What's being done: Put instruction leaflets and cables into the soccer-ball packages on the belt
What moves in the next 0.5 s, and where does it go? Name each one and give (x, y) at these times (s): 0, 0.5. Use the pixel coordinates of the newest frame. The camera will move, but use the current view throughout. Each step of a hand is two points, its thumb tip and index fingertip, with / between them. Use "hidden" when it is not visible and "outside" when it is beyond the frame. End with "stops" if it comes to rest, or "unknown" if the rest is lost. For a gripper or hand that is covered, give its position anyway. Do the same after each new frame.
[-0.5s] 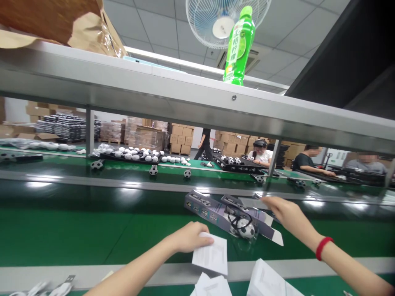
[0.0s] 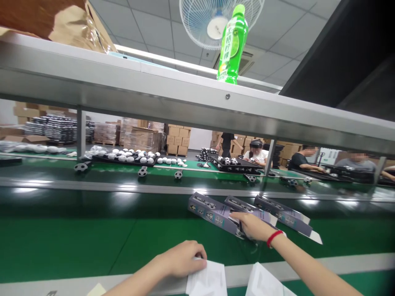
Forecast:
left hand: (204, 265)/(207, 263) (206, 217)/(204, 205)
right hand: (244, 220)/(231, 216) (253, 214)/(251, 222)

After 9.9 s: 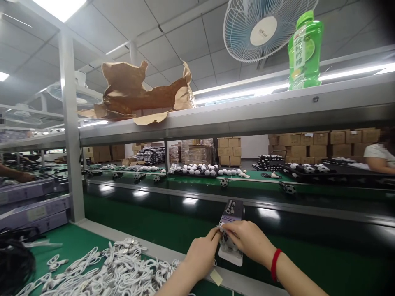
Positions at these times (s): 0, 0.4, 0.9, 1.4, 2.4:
purple soccer-ball product box: (232, 226) (240, 230) (251, 230) (264, 234) (290, 236)
left hand: (208, 255)/(222, 233) (217, 250)/(226, 237) (219, 249)/(228, 240) (219, 250)/(228, 244) (221, 250)/(230, 249)
right hand: (228, 228)/(222, 230) (239, 227)/(235, 231) (240, 228)/(239, 232) (256, 237)/(253, 238) (285, 241)/(280, 221)

